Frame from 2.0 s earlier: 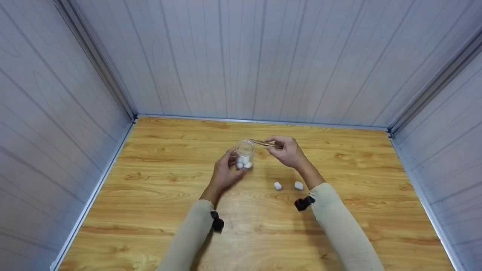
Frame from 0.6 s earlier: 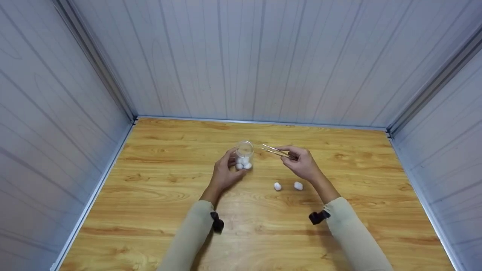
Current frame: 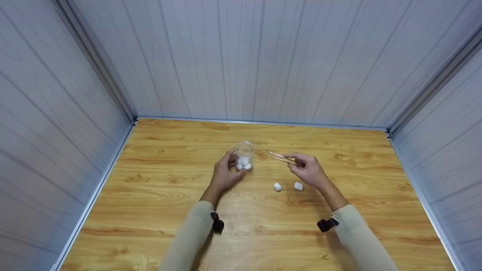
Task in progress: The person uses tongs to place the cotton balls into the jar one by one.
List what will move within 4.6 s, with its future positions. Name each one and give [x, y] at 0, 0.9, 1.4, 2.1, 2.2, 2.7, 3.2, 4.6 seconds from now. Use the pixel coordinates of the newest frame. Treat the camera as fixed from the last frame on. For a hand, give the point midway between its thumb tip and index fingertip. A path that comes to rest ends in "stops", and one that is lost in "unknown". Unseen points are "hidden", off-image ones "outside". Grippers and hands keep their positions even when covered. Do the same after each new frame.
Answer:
metal tweezer tongs: [282, 157] [293, 176] [293, 181] [295, 187] [295, 188] [294, 188] [294, 188] [297, 180]
right hand: [283, 160] [290, 177] [291, 182] [292, 187] [292, 188] [291, 189] [292, 190] [295, 181]

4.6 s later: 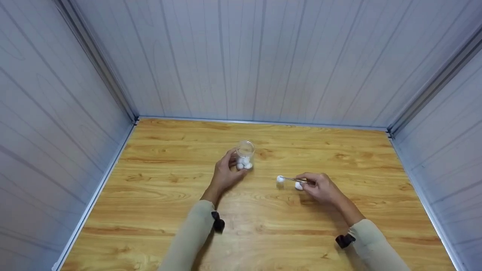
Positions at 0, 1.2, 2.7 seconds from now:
metal tweezer tongs: [297, 180] [297, 164] [283, 145]
white cotton ball: [280, 179] [278, 161] [265, 142]
right hand: [295, 181] [294, 165] [280, 147]

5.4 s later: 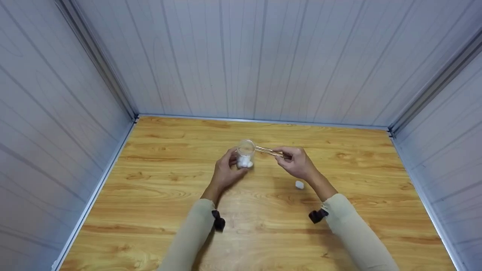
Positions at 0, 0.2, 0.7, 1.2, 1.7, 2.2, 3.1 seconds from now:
metal tweezer tongs: [271, 152] [277, 155] [288, 161] [300, 165] [312, 174] [315, 174] [314, 186]
right hand: [270, 153] [274, 155] [286, 162] [297, 167] [310, 175] [312, 175] [310, 185]

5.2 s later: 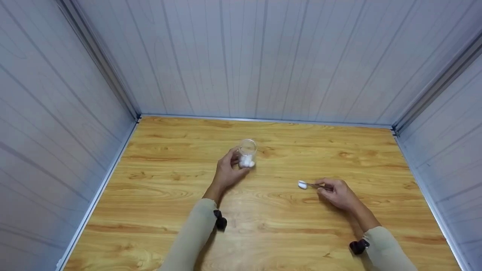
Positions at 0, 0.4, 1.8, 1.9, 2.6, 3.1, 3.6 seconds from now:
metal tweezer tongs: [316, 185] [317, 184] [315, 163] [314, 161] [305, 153] [295, 147] [281, 141]
white cotton ball: [302, 184] [303, 184] [299, 160] [298, 159] [286, 150] [277, 145] [262, 139]
right hand: [313, 186] [313, 185] [312, 163] [311, 161] [303, 154] [292, 147] [279, 141]

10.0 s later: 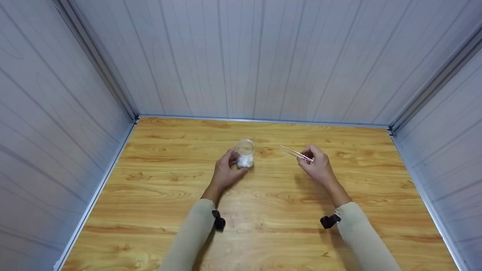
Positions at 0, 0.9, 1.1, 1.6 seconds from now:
metal tweezer tongs: [297, 154] [293, 159] [291, 162] [287, 164]
right hand: [297, 156] [293, 163] [292, 165] [288, 168]

